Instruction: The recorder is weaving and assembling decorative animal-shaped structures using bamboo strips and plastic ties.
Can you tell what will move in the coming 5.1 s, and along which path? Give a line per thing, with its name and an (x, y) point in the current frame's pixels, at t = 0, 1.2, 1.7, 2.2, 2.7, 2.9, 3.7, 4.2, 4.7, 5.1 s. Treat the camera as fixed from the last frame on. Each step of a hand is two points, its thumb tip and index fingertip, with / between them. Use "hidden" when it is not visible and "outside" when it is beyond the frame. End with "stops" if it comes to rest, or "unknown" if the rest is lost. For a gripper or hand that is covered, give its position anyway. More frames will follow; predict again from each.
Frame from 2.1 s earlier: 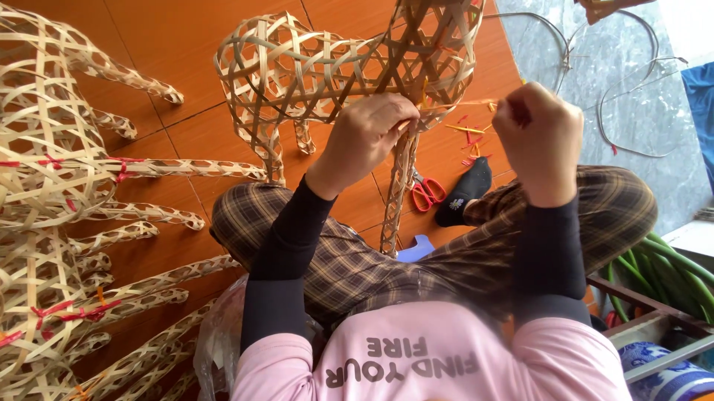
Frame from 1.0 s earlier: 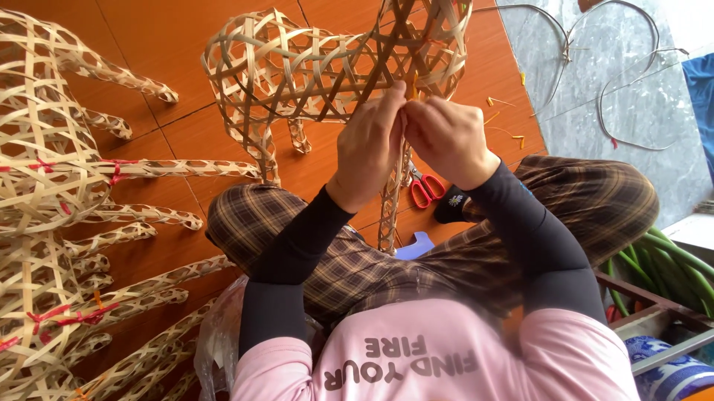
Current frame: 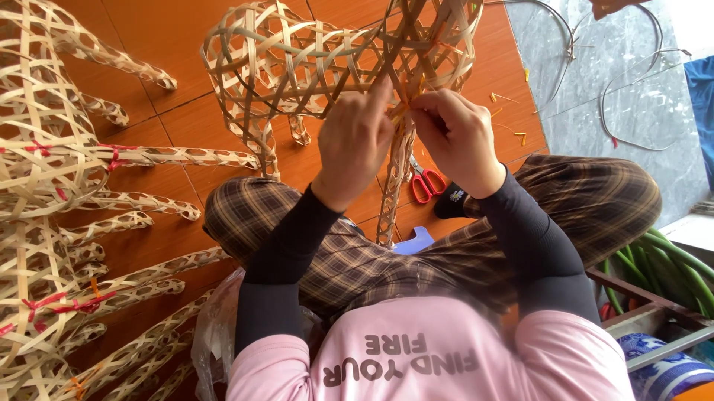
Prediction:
woven bamboo animal frame: (344, 62) (339, 68) (353, 66) (328, 39) outside outside outside (350, 43) (352, 54) (352, 54)
red-handled scissors: (422, 178) (422, 178) (422, 178) (422, 178) (414, 159) (423, 154) (361, 125) (351, 122) (401, 156) (400, 198)
orange plastic tie: (404, 105) (403, 102) (413, 107) (358, 88) (358, 88) (358, 88) (331, 48) (344, 84) (350, 165) (364, 166)
left hand: (381, 109)/(379, 79) (404, 118)/(398, 105) (401, 139)/(385, 137) (369, 118)/(355, 94) (348, 89)/(332, 58) (307, 53)/(304, 45) (321, 55)/(325, 59) (331, 85)/(333, 83) (318, 106)/(316, 109) (352, 143)/(345, 140)
right hand: (417, 112)/(418, 107) (415, 113)/(414, 106) (432, 104)/(444, 102) (424, 90)/(425, 93) (416, 173)/(427, 162) (412, 166)/(429, 152) (368, 136)/(363, 131) (352, 142)/(349, 115) (387, 158)/(397, 145) (379, 139)/(368, 136)

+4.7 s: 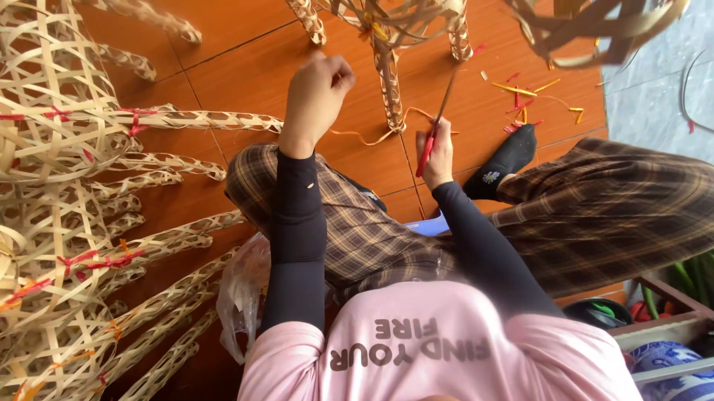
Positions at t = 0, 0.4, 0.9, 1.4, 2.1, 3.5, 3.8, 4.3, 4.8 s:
woven bamboo animal frame: (390, 13) (390, 13) (393, 6) (327, 15) (329, 17) (336, 9) (341, 11) (340, 7) (350, 3)
red-handled scissors: (434, 131) (432, 176) stops
orange plastic tie: (379, 138) (394, 139) (475, 152) (526, 154) (460, 70) (448, 45) (422, 71) (415, 85) (417, 78)
left hand: (351, 71)/(349, 75) (384, 115)/(377, 111) (401, 58)/(393, 33) (436, 57)/(424, 53) (430, 64)/(435, 55) (399, 72)/(402, 49) (396, 77)/(402, 53) (395, 80)/(398, 47) (398, 82)/(401, 43)
right hand: (419, 132)/(431, 119) (413, 112)/(400, 107) (510, 135)/(510, 114) (552, 141)/(558, 143) (473, 89)/(483, 99) (460, 57)/(464, 64) (448, 91)/(454, 95) (429, 97)/(436, 99) (419, 86)/(427, 95)

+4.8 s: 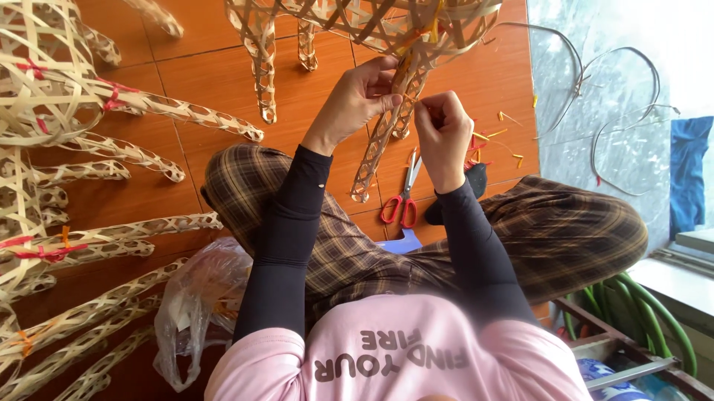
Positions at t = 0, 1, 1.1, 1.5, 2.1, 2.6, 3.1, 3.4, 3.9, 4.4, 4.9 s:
woven bamboo animal frame: (368, 18) (370, 19) (370, 21) (369, 22) (352, 23) (357, 24) (354, 27) (352, 30) (352, 35) stops
orange plastic tie: (411, 98) (412, 95) (411, 95) (403, 96) (402, 112) (371, 90) (374, 84) (387, 108) (410, 134) (450, 112) (430, 116)
left hand: (401, 96)/(406, 62) (403, 94)/(400, 75) (402, 92)/(399, 74) (392, 82)/(396, 83) (370, 66)/(374, 72) (340, 69)/(344, 70) (359, 77)/(360, 75) (392, 110)/(391, 97) (391, 106)/(387, 91) (389, 103)/(387, 82) (384, 98)/(388, 87)
right hand: (419, 102)/(425, 111) (422, 100)/(428, 105) (421, 100)/(427, 105) (414, 96)/(418, 102) (422, 98)/(430, 81) (410, 103)/(419, 77) (397, 120)/(414, 82) (399, 117)/(410, 80) (430, 141)/(433, 137) (455, 131)/(455, 122) (456, 131)/(460, 131)

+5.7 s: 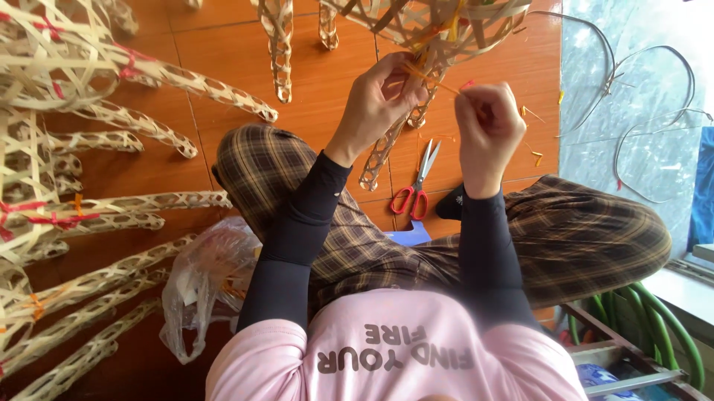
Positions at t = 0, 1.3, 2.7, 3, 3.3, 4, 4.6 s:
woven bamboo animal frame: (407, 17) outside (354, 11) (357, 13) (360, 22) (358, 35) (357, 28)
red-handled scissors: (416, 187) (426, 172) (439, 181) (450, 182) (467, 183) (514, 176) (475, 190)
orange plastic tie: (437, 81) (446, 82) (441, 78) (452, 79) (458, 81) (440, 78) (437, 65)
left hand: (422, 86)/(422, 63) (418, 71)/(423, 67) (417, 80)/(422, 72) (421, 83)/(430, 73) (436, 84)/(443, 73) (440, 96)/(447, 88) (434, 84)/(444, 81)
right hand: (460, 96)/(465, 99) (424, 159)/(422, 168) (418, 196)/(421, 184) (429, 195)/(431, 184) (444, 197)/(446, 187) (482, 192)/(503, 205) (443, 189)/(449, 205)

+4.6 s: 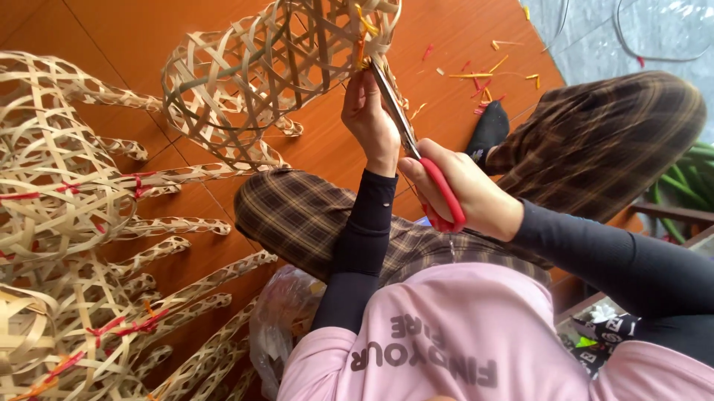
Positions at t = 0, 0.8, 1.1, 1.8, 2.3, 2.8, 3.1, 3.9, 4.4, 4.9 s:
woven bamboo animal frame: (279, 67) (271, 64) (271, 68) (262, 76) (257, 77) (255, 75) (254, 70) (252, 74) (250, 74) (261, 71)
red-handled scissors: (415, 154) (392, 160) (407, 152) (393, 149) (397, 148) (390, 141) (391, 137) (389, 121) (397, 133) (380, 140)
orange plastic tie: (361, 58) (357, 58) (361, 56) (348, 56) (342, 58) (340, 55) (340, 48) (336, 48) (336, 47) (348, 46)
left hand: (368, 75)/(377, 67) (358, 75)/(367, 63) (367, 75)/(373, 64) (350, 73)/(352, 58) (349, 74)/(350, 60) (341, 82)/(343, 67) (338, 116)/(339, 101) (344, 68)/(345, 52) (343, 64)/(354, 56) (354, 71)/(360, 57)
right hand: (402, 164)/(420, 174) (379, 167)/(387, 176) (394, 171)/(424, 162) (377, 164)/(403, 159) (382, 163)/(411, 155) (371, 157)/(404, 149) (375, 149)/(401, 149) (374, 149)/(386, 138) (386, 149)/(414, 128) (365, 149)/(388, 147)

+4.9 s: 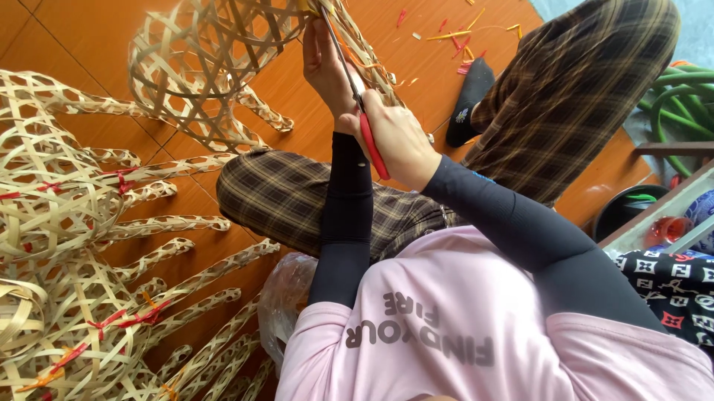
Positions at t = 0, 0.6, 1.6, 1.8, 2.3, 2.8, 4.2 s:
woven bamboo animal frame: (223, 50) (223, 58) (228, 68) (228, 61) (223, 68) (229, 63) (234, 64)
red-handled scissors: (360, 106) (352, 63) (357, 104) (355, 105) (393, 130) (418, 113) (356, 108)
orange plastic tie: (310, 8) (313, 14) (313, 41) (311, 38) (306, 42) (310, 48) hidden
left hand: (322, 35)/(326, 19) (328, 33)/(332, 21) (334, 57)/(327, 45) (329, 57)/(325, 47) (320, 57)/(319, 46) (320, 65)/(324, 58) (312, 52)/(292, 42)
right hand: (345, 118)/(371, 113) (362, 79)/(370, 70) (344, 137)/(369, 112) (356, 134)/(369, 115) (405, 152)/(402, 130) (428, 136)/(421, 106) (347, 135)/(358, 106)

